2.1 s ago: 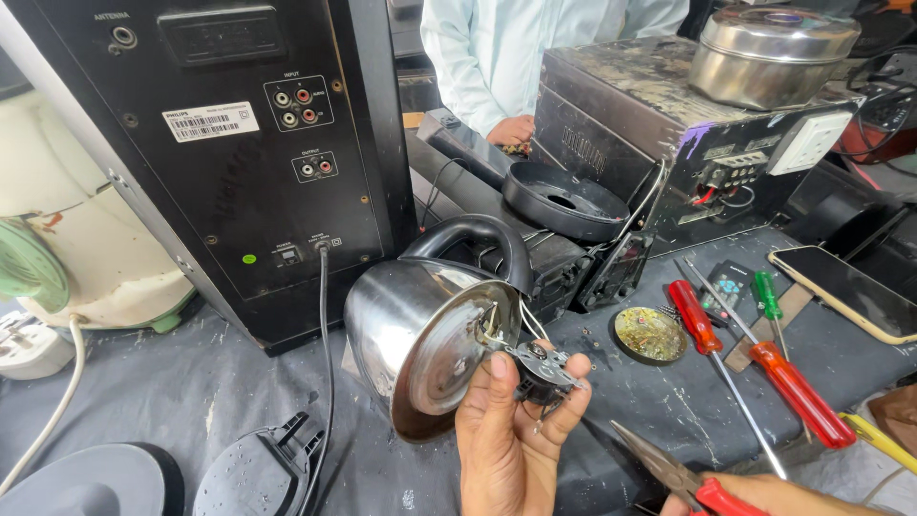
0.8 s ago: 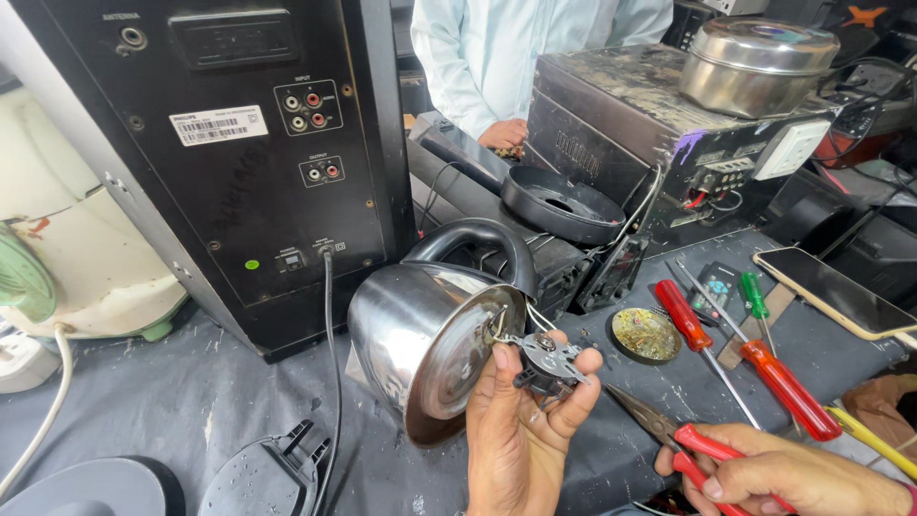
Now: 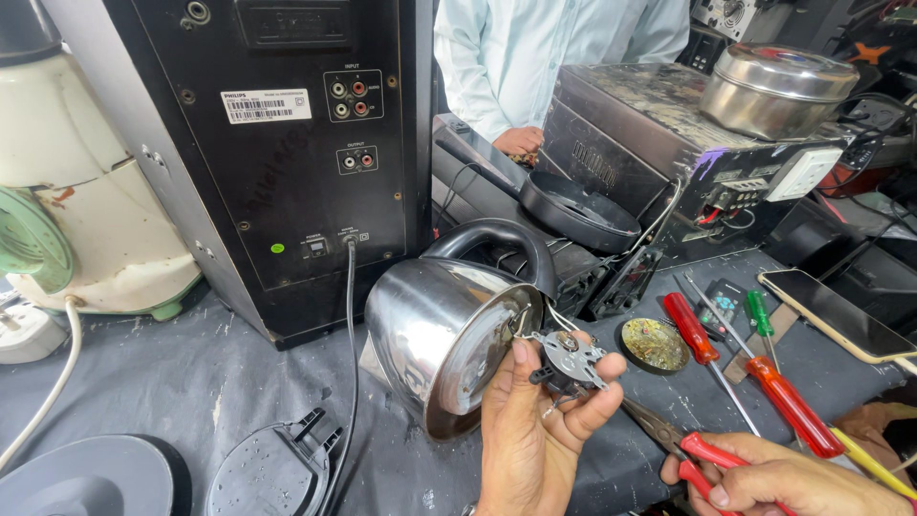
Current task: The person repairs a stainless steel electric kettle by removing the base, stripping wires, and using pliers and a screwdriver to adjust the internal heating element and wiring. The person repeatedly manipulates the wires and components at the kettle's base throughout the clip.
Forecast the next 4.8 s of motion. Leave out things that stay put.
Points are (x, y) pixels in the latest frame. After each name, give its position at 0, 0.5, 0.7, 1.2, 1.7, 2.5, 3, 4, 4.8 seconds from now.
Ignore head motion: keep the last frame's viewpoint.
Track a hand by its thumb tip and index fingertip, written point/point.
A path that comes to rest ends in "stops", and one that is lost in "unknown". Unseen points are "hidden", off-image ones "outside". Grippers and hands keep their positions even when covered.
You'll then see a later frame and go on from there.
black round kettle connector with wires: (569, 364) (572, 367) (571, 367) (569, 367) (582, 373) (588, 392) (620, 372) (590, 405) (590, 414)
red-handled needle-nose pliers: (681, 444) (686, 445) (685, 442) (683, 444) (687, 453) (647, 344) (667, 335) (714, 466) (691, 432)
left hand: (517, 344)/(569, 341) (526, 343)/(571, 345) (527, 344)/(564, 349) (525, 347)/(561, 350) (545, 354)/(556, 347) (579, 362)/(580, 368) (550, 424)/(516, 376) (558, 350)/(586, 378) (552, 358)/(584, 391)
right hand: (720, 493)/(683, 472) (724, 486)/(693, 458) (719, 483)/(686, 460) (714, 485)/(679, 466) (691, 514)/(667, 470) (606, 404)/(614, 365) (660, 364)/(634, 352) outside/(679, 479) (754, 463)/(728, 394)

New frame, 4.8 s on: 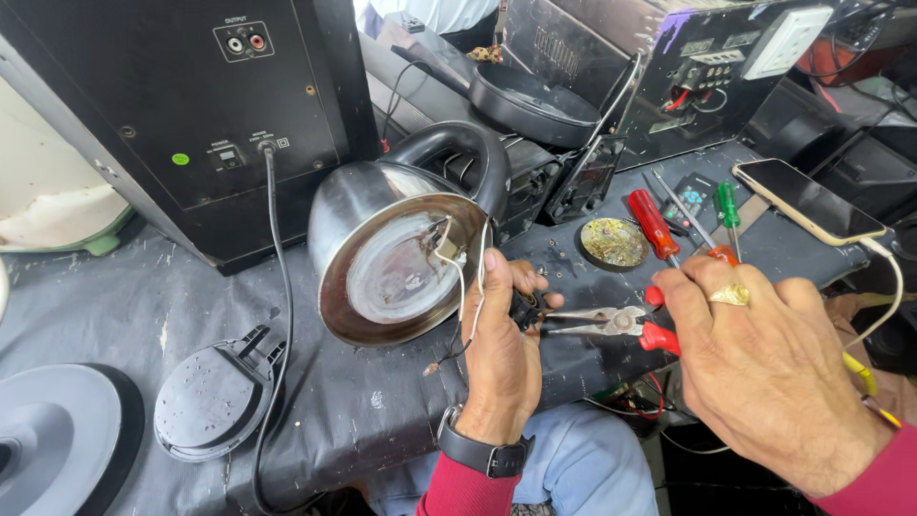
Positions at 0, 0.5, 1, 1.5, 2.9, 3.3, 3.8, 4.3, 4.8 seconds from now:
red-handled needle-nose pliers: (633, 321) (614, 336) (623, 359) (587, 312) stops
screwdriver with shorter red handle and long shaft: (668, 252) (668, 252) (668, 252) (668, 252) (707, 428) (672, 418) (663, 417) (650, 413) (652, 425)
left hand: (485, 256)/(521, 288) (483, 255)/(513, 281) (490, 257)/(502, 268) (481, 259)/(509, 289) (469, 270)/(506, 291) (465, 271)/(502, 291) (459, 271)/(497, 295) (471, 265)/(498, 297) (477, 262)/(503, 296)
right hand: (687, 344)/(667, 279) (642, 363)/(653, 313) (636, 428)/(652, 345) (709, 262)/(722, 256) (570, 360)/(563, 331) (547, 347)/(544, 325) (542, 341)/(545, 331) stops

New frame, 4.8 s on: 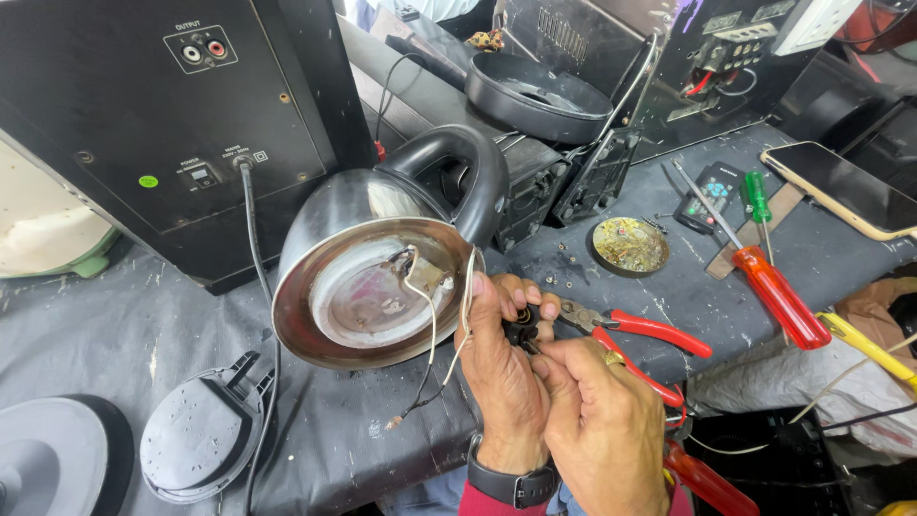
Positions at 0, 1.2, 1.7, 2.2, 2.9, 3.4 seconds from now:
black round kettle connector with wires: (521, 325) (531, 362) (516, 372) (514, 380) (532, 383) (534, 381)
screwdriver with shorter red handle and long shaft: (671, 457) hidden outside (684, 505) (759, 484) (748, 490)
left hand: (471, 281)/(501, 317) (493, 317)/(545, 268) (493, 325)/(526, 331) (520, 335)/(528, 336) (533, 320)/(530, 337) (527, 319)/(526, 340)
right hand: (546, 359)/(550, 350) (578, 357)/(555, 352) (657, 424)/(598, 411) (582, 500)/(572, 502) (575, 402)/(576, 383) (569, 398)/(565, 382)

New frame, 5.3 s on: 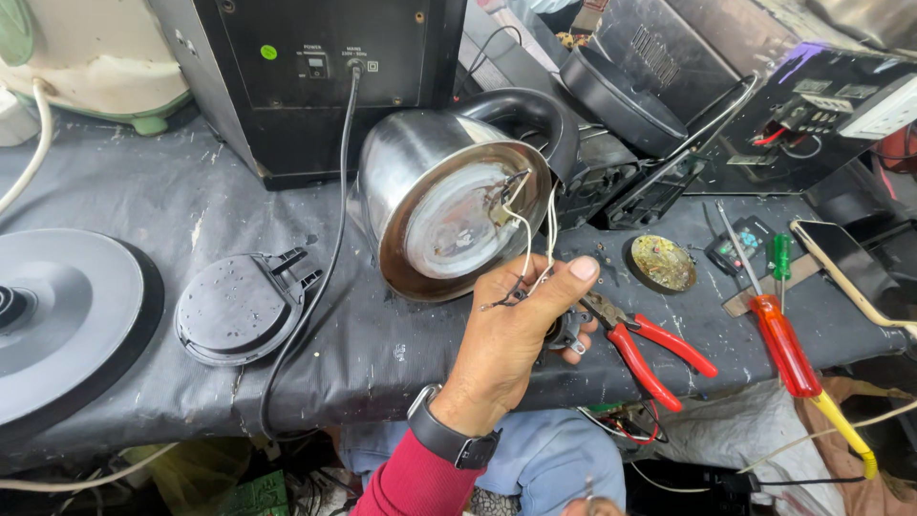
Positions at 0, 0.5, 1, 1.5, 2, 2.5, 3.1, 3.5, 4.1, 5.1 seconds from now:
black round kettle connector with wires: (565, 330) (567, 332) (562, 331) (574, 331) (563, 326) (566, 334) (544, 304) (524, 289) (522, 313) (509, 288)
screwdriver with shorter red handle and long shaft: hidden hidden (744, 461) (735, 443) (760, 456) (679, 447) (602, 457) hidden hidden (776, 278)
left hand: (579, 266)/(576, 288) (581, 258)/(582, 299) (574, 267)/(580, 297) (571, 272)/(578, 300) (568, 270)/(572, 296) (574, 279)/(591, 308) (525, 265)/(556, 274) (527, 249)/(556, 256) (552, 332)/(508, 286) (541, 310)/(532, 267)

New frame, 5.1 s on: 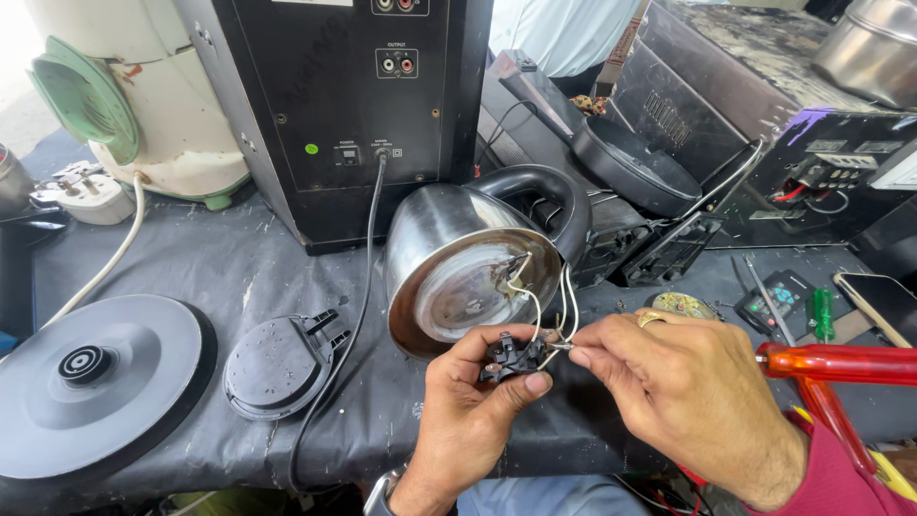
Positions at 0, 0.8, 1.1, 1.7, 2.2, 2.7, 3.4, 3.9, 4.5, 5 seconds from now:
screwdriver with shorter red handle and long shaft: (767, 360) (751, 371) (740, 344) (740, 334) (745, 440) (796, 349) (739, 263) (751, 277) (744, 286) (738, 287)
left hand: (545, 379)/(537, 336) (545, 379)/(536, 337) (544, 378)/(538, 340) (536, 378)/(533, 346) (529, 377)/(530, 337) (536, 373)/(533, 331) (527, 369)/(528, 332) (525, 369)/(524, 333) (522, 373)/(524, 335) (533, 386)/(534, 350)
right hand: (583, 358)/(584, 341) (574, 357)/(585, 347) (570, 355)/(581, 347) (568, 367)/(555, 344) (552, 366)/(555, 347) (606, 367)/(610, 351) (592, 350)/(566, 326) (623, 368)/(597, 340) (611, 362)/(589, 338) (623, 373)/(600, 351)

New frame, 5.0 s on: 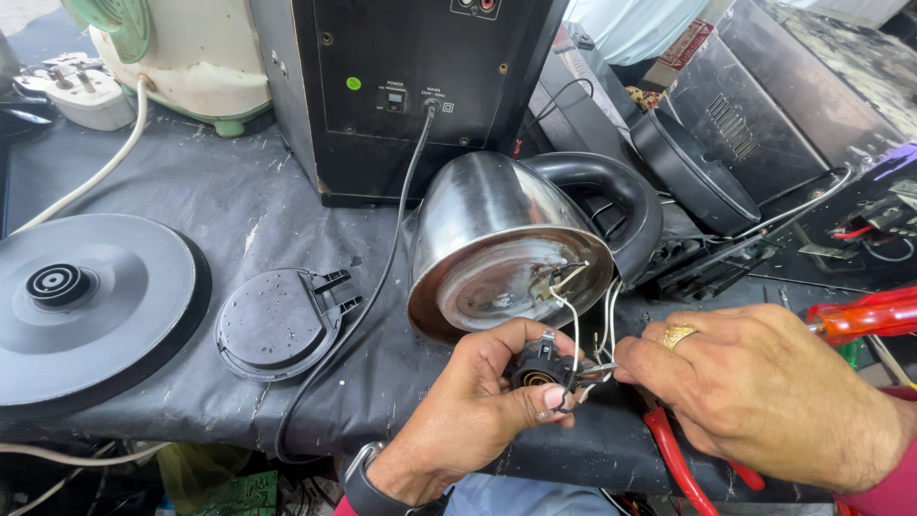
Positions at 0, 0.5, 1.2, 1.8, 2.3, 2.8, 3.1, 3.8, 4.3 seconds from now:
black round kettle connector with wires: (543, 368) (538, 376) (540, 364) (555, 383) (574, 399) (566, 383) (568, 389) (568, 393) (551, 355)
screwdriver with shorter red handle and long shaft: (818, 327) (831, 345) (890, 469) (766, 340) stops
left hand: (569, 396)/(574, 356) (569, 398)/(574, 365) (557, 372)/(570, 338) (530, 370)/(567, 340) (572, 421)/(579, 357) (570, 412)/(566, 357) (569, 411)/(575, 359) (566, 414)/(570, 371) (531, 363)/(539, 341)
right hand: (661, 395)/(642, 367) (642, 400)/(628, 371) (717, 468)/(700, 440) (769, 434)/(755, 406) (789, 417)/(778, 379) (560, 404)/(583, 351) (568, 412)/(584, 364) (563, 412)/(582, 355) (842, 405)/(828, 383)

